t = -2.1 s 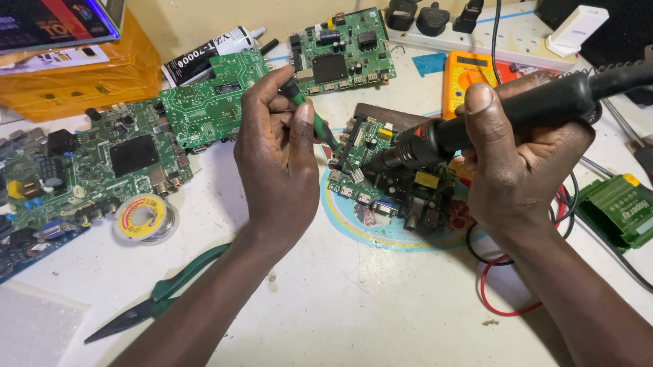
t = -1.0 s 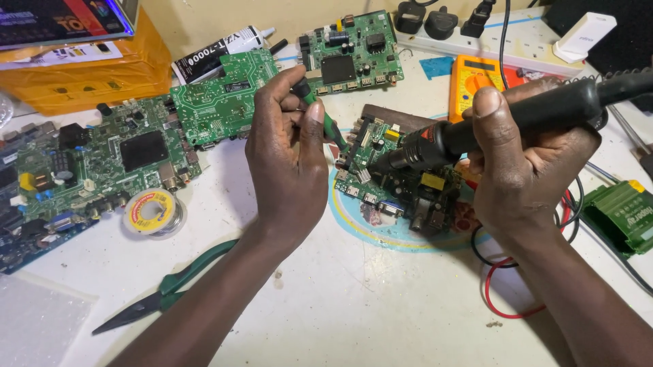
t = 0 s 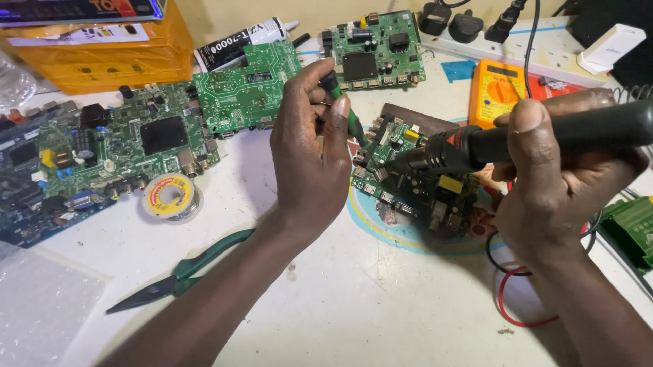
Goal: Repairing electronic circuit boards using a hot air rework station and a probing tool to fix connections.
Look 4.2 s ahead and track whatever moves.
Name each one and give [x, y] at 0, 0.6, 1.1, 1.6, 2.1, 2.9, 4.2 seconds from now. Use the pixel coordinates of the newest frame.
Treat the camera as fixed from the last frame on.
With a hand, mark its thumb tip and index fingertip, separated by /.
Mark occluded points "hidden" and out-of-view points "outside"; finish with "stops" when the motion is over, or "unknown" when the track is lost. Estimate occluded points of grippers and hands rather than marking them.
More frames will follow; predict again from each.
black hot air gun: [531, 140] [512, 158] [508, 160] [507, 166] [505, 166] [509, 168] outside
right hand: [536, 105]/[535, 134] [511, 124]/[509, 140] [502, 126]/[500, 157] [500, 133]/[503, 157] [498, 136]/[501, 164] [497, 137]/[501, 161] outside

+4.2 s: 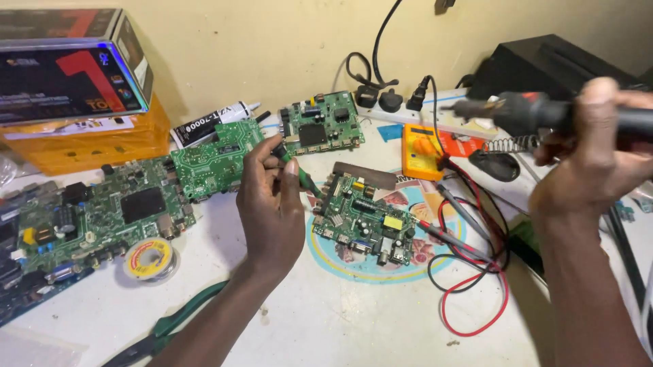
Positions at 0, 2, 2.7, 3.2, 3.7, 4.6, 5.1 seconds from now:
green-handled screwdriver: [304, 177] [297, 177] [398, 223] [416, 202] [414, 203] [397, 225] [391, 242]
green circuit board with yellow transformer and silver heatsink: [367, 218] [367, 218] [367, 218] [366, 217] [365, 222] [351, 232] [344, 238]
left hand: [288, 164]/[281, 139] [282, 163]/[270, 139] [398, 234]/[380, 190] [414, 283]/[420, 274] [415, 276]/[418, 273] [386, 282]/[382, 287] [368, 288]/[368, 288]
right hand: [600, 93]/[600, 108] [507, 171]/[504, 172] [403, 238]/[403, 220] [430, 217]/[404, 192] [421, 212]/[402, 192] [405, 235]/[389, 219] [401, 249]/[379, 234]

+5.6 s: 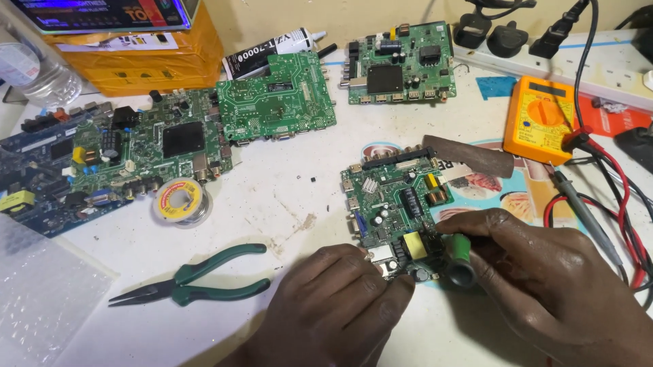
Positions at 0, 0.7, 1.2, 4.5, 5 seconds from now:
green-handled screwdriver: [457, 248] [506, 249] [477, 171] hidden hidden
green circuit board with yellow transformer and silver heatsink: [398, 216] [394, 209] [399, 213] [443, 210] [442, 208]
left hand: [409, 285]/[406, 281] [373, 252]/[376, 241] [396, 264]/[331, 237] [323, 218]/[301, 201] [315, 218]/[291, 202]
right hand: [472, 259]/[445, 225] [464, 236]/[470, 215] [443, 213]/[436, 148] unknown

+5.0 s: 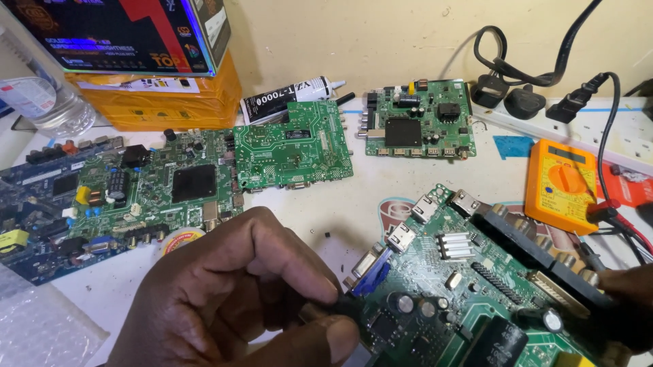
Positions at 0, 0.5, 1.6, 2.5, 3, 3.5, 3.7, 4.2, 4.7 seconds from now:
green-handled screwdriver: hidden [576, 306] [509, 253] [528, 253] [521, 256] stops
green circuit board with yellow transformer and silver heatsink: [477, 298] [449, 297] [431, 308] [438, 314] stops
left hand: [342, 310]/[316, 292] [373, 312]/[345, 278] outside/[384, 286] outside/[391, 284] stops

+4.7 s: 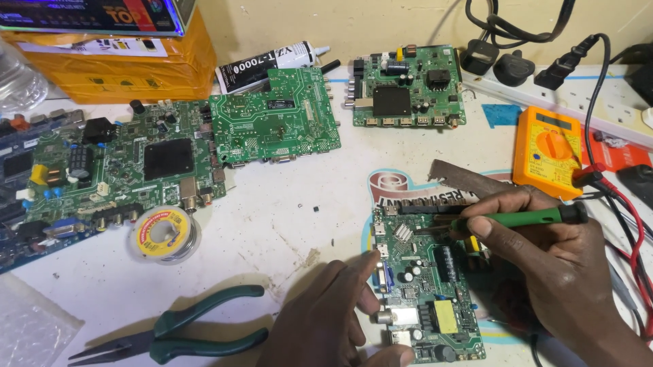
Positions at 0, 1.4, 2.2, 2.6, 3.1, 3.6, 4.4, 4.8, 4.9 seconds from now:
green-handled screwdriver: [510, 219] [512, 219] [513, 223] [507, 226] [494, 234] [484, 240] stops
right hand: [477, 221]/[471, 220] [478, 222]/[471, 222] [478, 220]/[459, 216] [473, 226]/[454, 218] [469, 232]/[442, 210] [457, 239]/[429, 215] stops

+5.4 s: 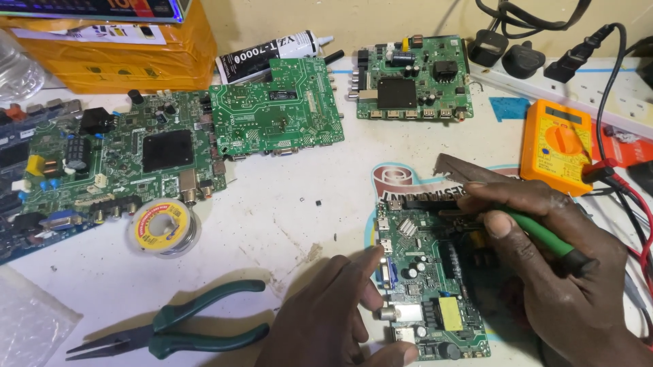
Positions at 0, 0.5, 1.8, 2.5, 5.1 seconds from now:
green-handled screwdriver: [531, 226] [523, 244] [460, 225] [473, 221] [536, 214]
left hand: [415, 343]/[384, 246] [401, 312]/[385, 243] [401, 313]/[384, 247] [402, 314]/[386, 248] [423, 361]/[410, 327]
right hand: [495, 216]/[475, 188] [483, 229]/[455, 206] [446, 256]/[415, 225] [471, 257]/[434, 219] outside

